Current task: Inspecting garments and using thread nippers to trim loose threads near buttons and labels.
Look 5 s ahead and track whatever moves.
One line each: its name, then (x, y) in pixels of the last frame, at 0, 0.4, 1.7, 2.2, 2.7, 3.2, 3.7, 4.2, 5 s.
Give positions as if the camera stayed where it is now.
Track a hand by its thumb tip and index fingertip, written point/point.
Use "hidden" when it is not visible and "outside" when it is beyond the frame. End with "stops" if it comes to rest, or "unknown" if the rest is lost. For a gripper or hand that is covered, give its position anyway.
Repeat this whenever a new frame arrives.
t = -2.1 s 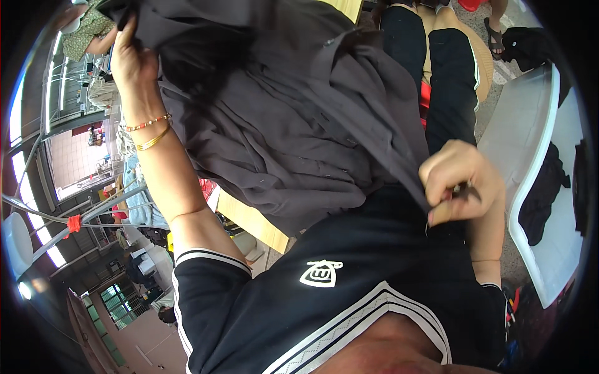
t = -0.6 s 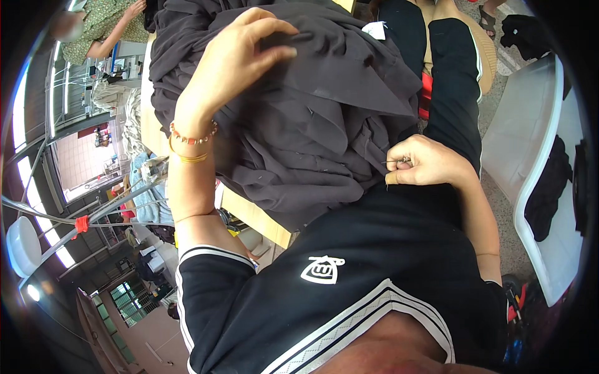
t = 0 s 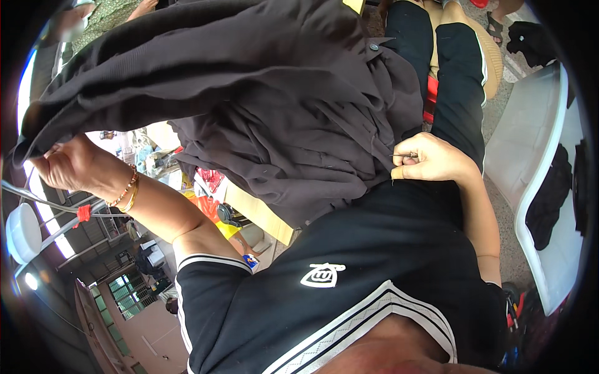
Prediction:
metal thread nippers: (406, 155) (408, 156) (382, 57) (291, 94) (374, 57) (432, 104) (430, 108) (438, 97) (436, 103)
dark grey buttoned garment: (253, 61) (275, 74) (153, 71) (186, 131) (213, 87) (310, 86) (295, 97) (325, 114) (335, 116)
left hand: (26, 154)/(29, 130) (84, 117)/(86, 115) unknown
right hand: (397, 177)/(410, 171) (396, 174)/(408, 167) (350, 88)/(345, 11) (294, 113)/(262, 68) (337, 78)/(330, 59) (401, 111)/(399, 94) (399, 119)/(393, 98) (395, 103)/(400, 97) (401, 105)/(395, 95)

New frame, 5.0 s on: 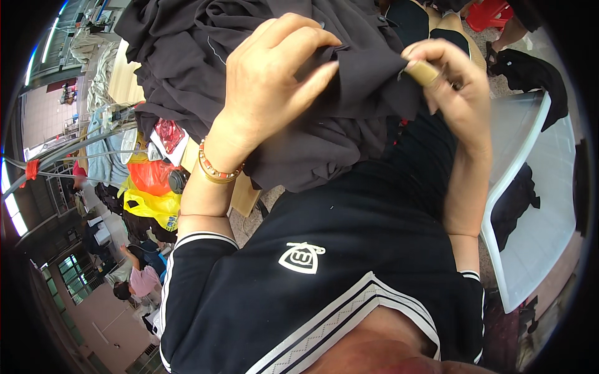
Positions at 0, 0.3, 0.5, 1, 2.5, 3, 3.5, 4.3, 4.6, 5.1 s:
metal thread nippers: (447, 77) (422, 33) (405, 11) (395, 75) (457, 67) (448, 79) (425, 78) (389, 31) (384, 30) (384, 33)
dark grey buttoned garment: (346, 65) (358, 72) (354, 68) (339, 67) outside hidden hidden hidden hidden hidden
dark grey buttoned garment: (201, 84) (201, 84) (201, 84) (201, 84) (201, 84) (201, 84) (317, 75) (323, 80) stops
left hand: (328, 62)/(329, 43) (350, 36)/(364, 38) (337, 24)/(359, 25) (351, 18)/(366, 26) unknown
right hand: (414, 70)/(409, 61) outside (379, 10)/outside (368, 77)/(366, 17) (432, 67)/(428, 38) (428, 78)/(419, 62) (407, 81)/(404, 61) (386, 40)/(385, 18) (385, 39)/(381, 17) (382, 41)/(377, 20)

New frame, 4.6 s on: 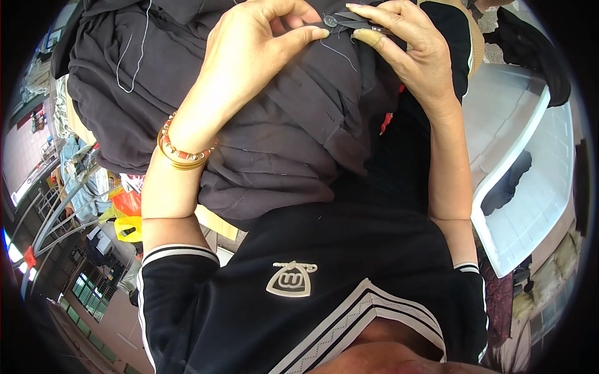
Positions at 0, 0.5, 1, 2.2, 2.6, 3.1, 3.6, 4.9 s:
metal thread nippers: (360, 23) (360, 27) (376, 19) (358, 24) (354, 21) (350, 24) (385, 23) (360, 33)
dark grey buttoned garment: (285, 103) (286, 106) (286, 103) (291, 104) (292, 105) (292, 108) (297, 115) (296, 116)
left hand: (315, 35)/(309, 24) (318, 33)/(312, 26) (324, 38)/(317, 7) (326, 15)/(330, 9) (323, 16)/(324, 10) (317, 17)/(317, 15) (339, 51)/(337, 34) (317, 38)/(311, 30)
right hand: (361, 36)/(355, 5) (357, 39)/(349, 9) (361, 28)/(357, 6) (358, 37)/(352, 10) (361, 35)/(350, 6) (359, 33)/(344, 8) (379, 39)/(378, 11) (361, 44)/(355, 20)

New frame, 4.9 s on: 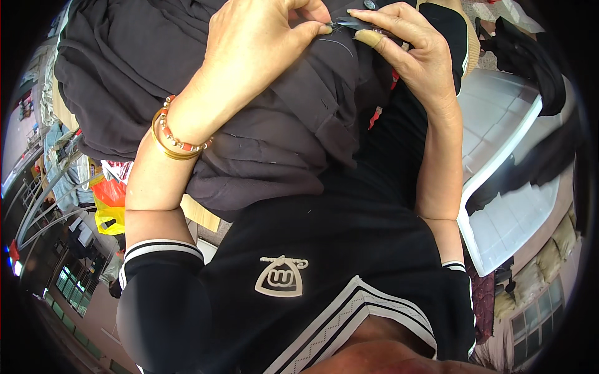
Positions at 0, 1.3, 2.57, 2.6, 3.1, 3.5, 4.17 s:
metal thread nippers: (360, 25) (410, 29) (361, 20) (360, 20) (357, 26) (358, 29) (353, 28)
dark grey buttoned garment: (285, 105) (288, 94) (278, 97) (280, 98) (291, 107) (295, 109) (314, 99)
left hand: (316, 26)/(311, 18) (329, 32)/(324, 16) (321, 28)/(299, 11) (321, 28)/(300, 11) (331, 26)/(324, 14) (320, 31)/(313, 24) (314, 33)/(308, 22)
right hand: (361, 36)/(358, 11) (395, 32)/(398, 11) (357, 31)/(355, 5) (357, 32)/(354, 6) (359, 37)/(354, 12) (359, 40)/(352, 15) (346, 27)/(343, 9)

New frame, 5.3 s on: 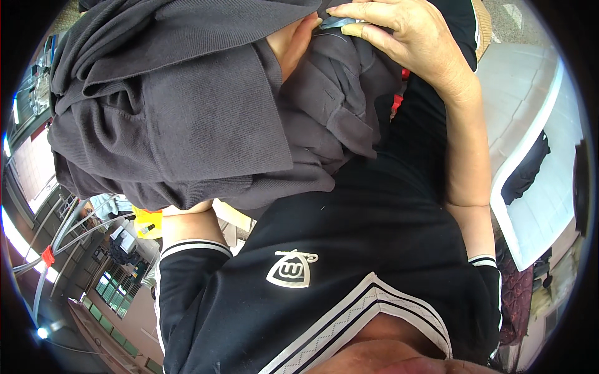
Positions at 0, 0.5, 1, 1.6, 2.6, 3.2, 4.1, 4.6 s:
metal thread nippers: (341, 22) (338, 22) (347, 22) (347, 22) (349, 21) (347, 22) (408, 4) (395, 1)
dark grey buttoned garment: (323, 98) (320, 99) (325, 98) (324, 97) (328, 98) (329, 97) (338, 75) (336, 74)
left hand: (318, 23)/(315, 18) (313, 25)/(317, 22) (304, 32)/(311, 28) (304, 34)/(310, 24) (312, 28)/(312, 24) (312, 21)/(312, 21) (298, 7)/outside outside
right hand: (344, 30)/(337, 7) (344, 32)/(337, 9) (356, 33)/(348, 10) (360, 35)/(351, 11) (357, 29)/(348, 9) (354, 34)/(347, 11) (381, 10)/outside (384, 2)/outside

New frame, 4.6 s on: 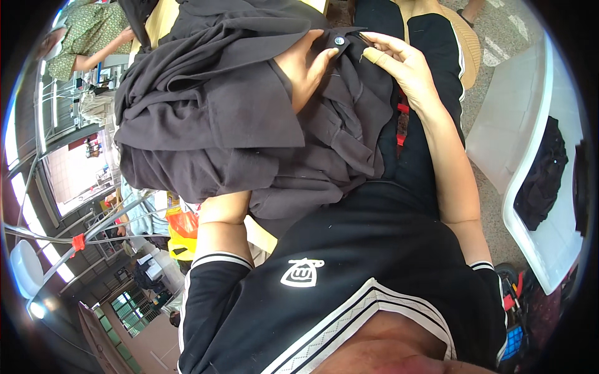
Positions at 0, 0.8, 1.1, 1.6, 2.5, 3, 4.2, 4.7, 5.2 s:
metal thread nippers: (378, 48) (361, 36) (375, 44) (382, 46) (367, 55) (363, 55) (346, 36) (354, 36) (345, 35)
left hand: (336, 52)/(323, 30) (338, 55)/(329, 41) (340, 58)/(335, 40) (333, 62)/(331, 51) (344, 61)/(340, 52) (346, 60)/(342, 52) (306, 40)/(315, 32) (307, 36)/(319, 35) (307, 41)/(323, 36)
right hand: (368, 52)/(362, 36) (342, 46)/(337, 45) (352, 52)/(341, 46) (361, 60)/(351, 48) (372, 67)/(357, 43) (370, 65)/(353, 45) (345, 51)/(338, 24) (343, 49)/(332, 22) (345, 45)/(332, 23)

